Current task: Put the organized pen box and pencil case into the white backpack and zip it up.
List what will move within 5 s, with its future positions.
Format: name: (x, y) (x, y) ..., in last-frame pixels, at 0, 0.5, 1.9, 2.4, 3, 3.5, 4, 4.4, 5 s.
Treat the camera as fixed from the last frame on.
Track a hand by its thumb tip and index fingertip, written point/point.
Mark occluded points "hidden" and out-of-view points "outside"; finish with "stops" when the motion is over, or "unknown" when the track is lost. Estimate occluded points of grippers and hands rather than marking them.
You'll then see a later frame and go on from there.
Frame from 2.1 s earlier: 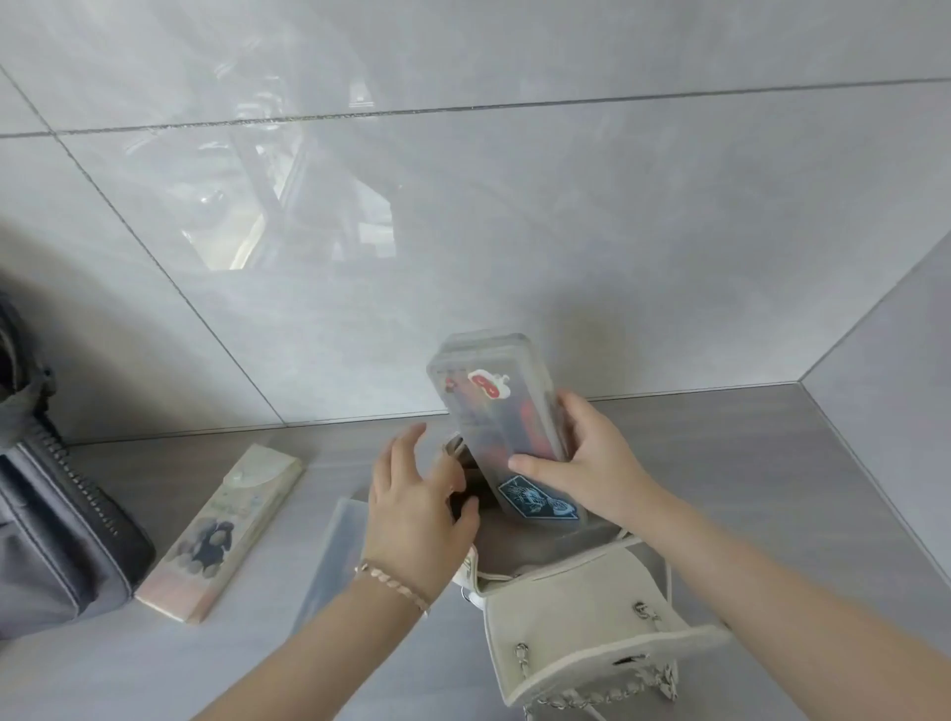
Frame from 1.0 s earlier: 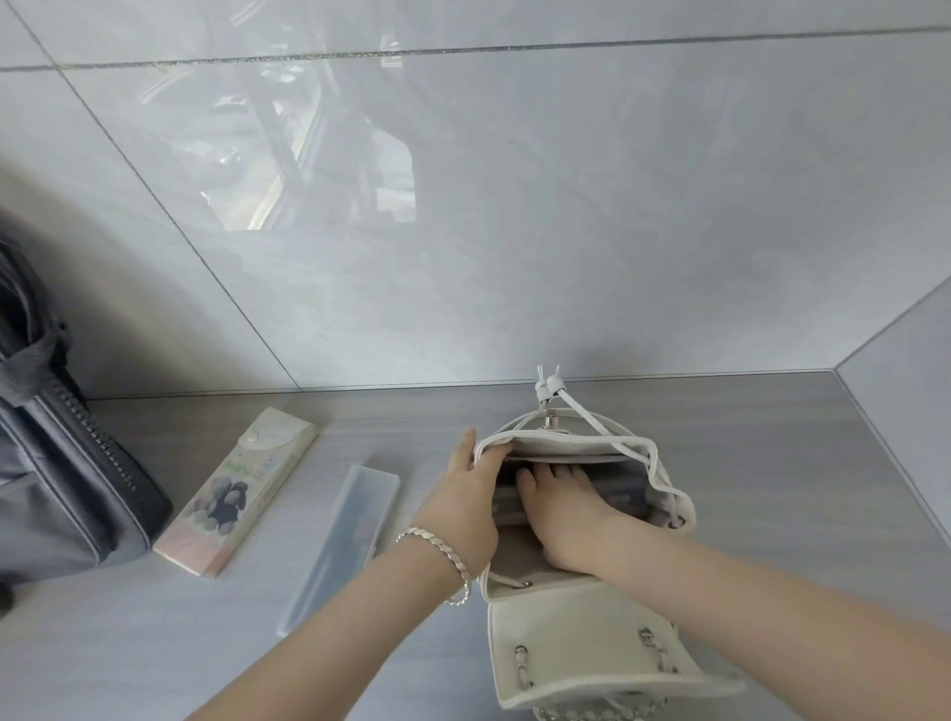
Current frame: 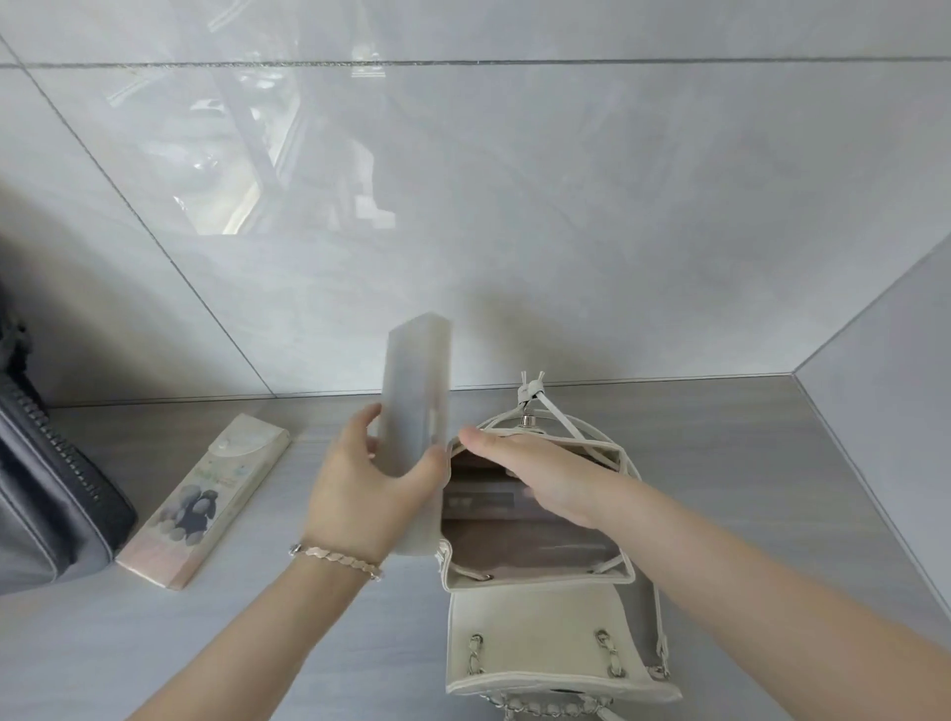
slim frosted pen case: (415, 431) (549, 423) (502, 485) (502, 485) hidden hidden hidden hidden hidden
pastel pencil case with bear picture: (205, 501) (205, 501) (205, 501) (240, 502) (487, 476) (559, 463) (552, 461) (552, 472) (551, 460)
white quilted backpack: (538, 547) (550, 534) (537, 523) (534, 513) (555, 524) (566, 516) (560, 512) (559, 521) (560, 506)
left hand: (445, 441)/(386, 399) (461, 467)/(465, 464) (365, 478)/(374, 461) (264, 524)/(232, 508) (485, 511)/(502, 405) (555, 497)/(555, 440) (552, 496)/(545, 415) (482, 461)/(447, 441) (474, 478)/(441, 489)
right hand: (453, 428)/(436, 447) (529, 379)/(518, 387) (494, 460)/(494, 429) (484, 439)/(476, 423) (575, 419)/(562, 439) (637, 437)/(616, 429) (535, 492)/(520, 390) (536, 520)/(514, 425) (533, 502)/(511, 408)

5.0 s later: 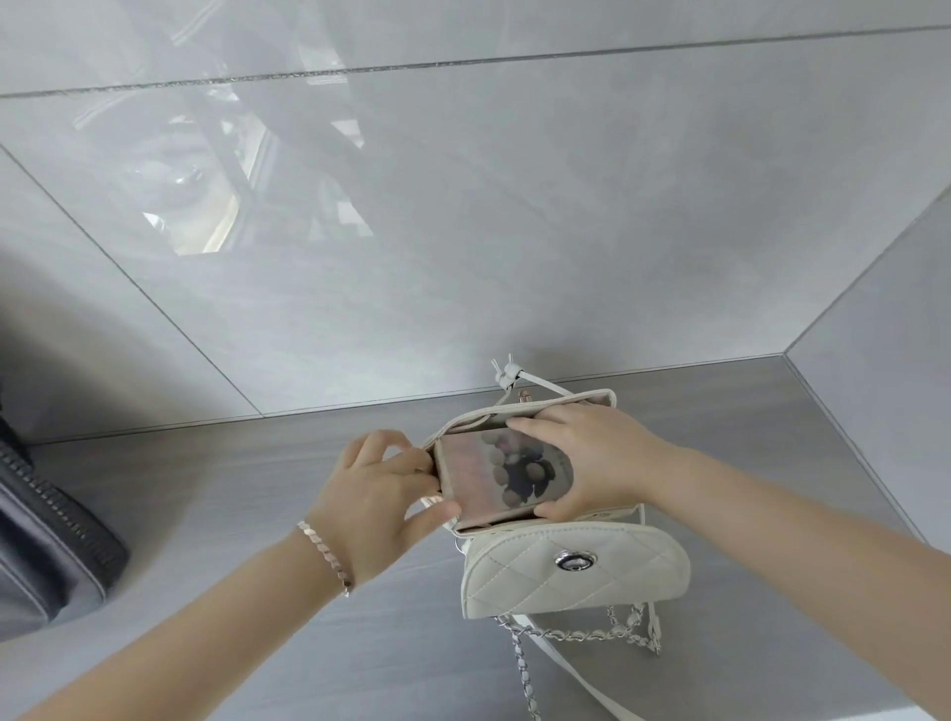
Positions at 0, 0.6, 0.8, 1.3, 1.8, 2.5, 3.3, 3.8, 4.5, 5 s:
pastel pencil case with bear picture: (544, 467) (545, 469) (547, 471) (532, 495) (520, 501) (539, 500) (518, 517) hidden hidden hidden
white quilted backpack: (557, 513) (558, 517) (559, 517) (555, 530) (547, 541) (551, 536) (529, 557) (526, 504) (532, 501) (534, 498)
left hand: (466, 493)/(435, 503) (491, 526)/(478, 540) (484, 524)/(466, 547) (454, 494)/(441, 495) (442, 476)/(441, 488) (504, 448)/(487, 460) (469, 462)/(479, 447) (500, 558)/(508, 501) (511, 546)/(606, 512) (554, 505)/(569, 479)
right hand: (531, 509)/(501, 414) (544, 516)/(501, 425) (543, 516)/(505, 421) (487, 511)/(484, 449) (459, 520)/(507, 440) (526, 539)/(570, 450) (545, 364)/(547, 394) (523, 560)/(559, 572) (567, 574)/(603, 609) (518, 581)/(567, 579)

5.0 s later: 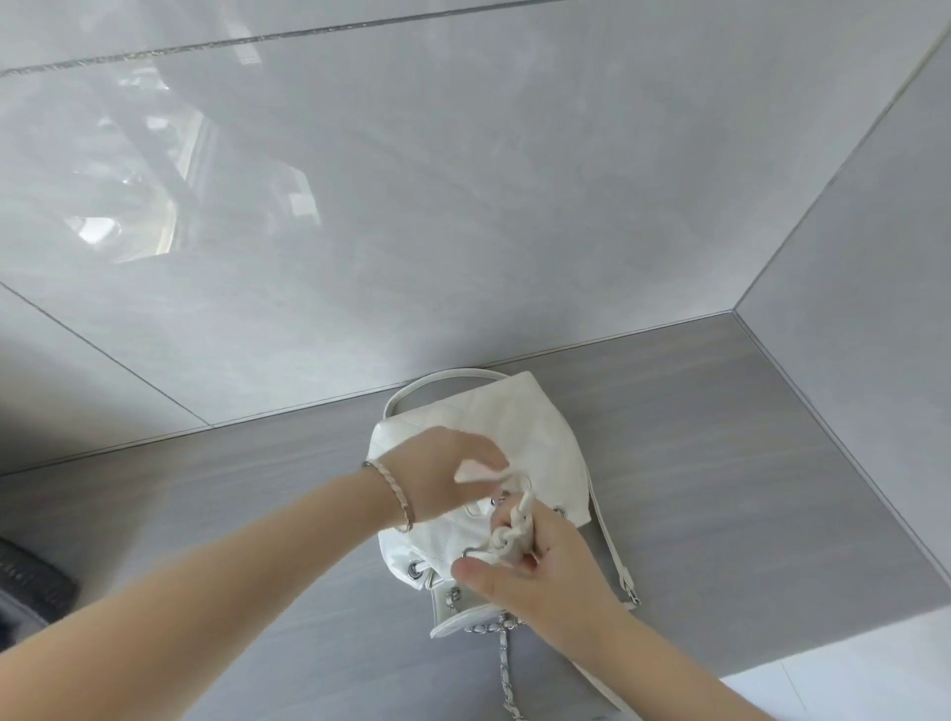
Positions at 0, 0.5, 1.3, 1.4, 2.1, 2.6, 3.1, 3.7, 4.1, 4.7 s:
white quilted backpack: (481, 483) (478, 498) (476, 503) (477, 502) (485, 494) (479, 488) (471, 481) (481, 481) stops
left hand: (506, 487)/(520, 459) (538, 510)/(517, 503) (519, 494)/(507, 499) (530, 505)/(518, 513) (433, 508)/(442, 464) (496, 506)/(508, 483) (511, 488)/(509, 486) (535, 511)/(507, 500) (537, 512)/(499, 502) (508, 472)/(494, 491)
right hand: (456, 572)/(510, 563) (476, 544)/(466, 552) (488, 515)/(487, 512) (487, 523)/(484, 520) (501, 517)/(520, 534) (505, 606)/(511, 586) (500, 487)/(501, 478) (515, 491)/(519, 495) (524, 495)/(523, 498) (511, 486)/(525, 455)

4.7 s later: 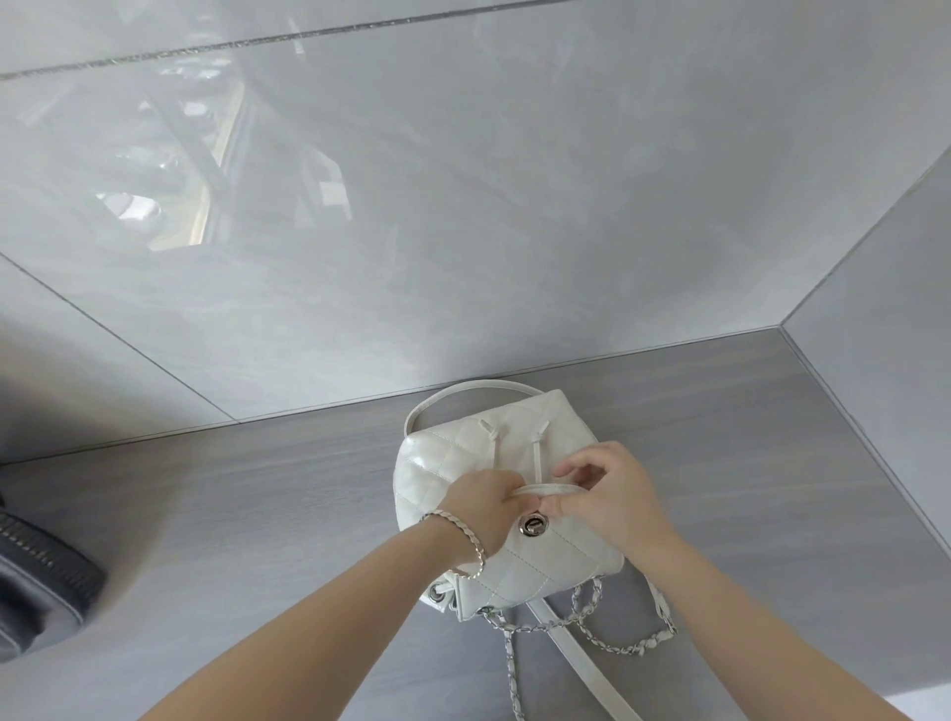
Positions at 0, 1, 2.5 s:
white quilted backpack: (505, 501) (507, 508) (776, 439)
left hand: (533, 491)/(517, 511) (536, 494)/(519, 524) (764, 434)/(661, 427)
right hand: (535, 505)/(552, 476) (530, 525)/(538, 546) (880, 424)/(856, 412)

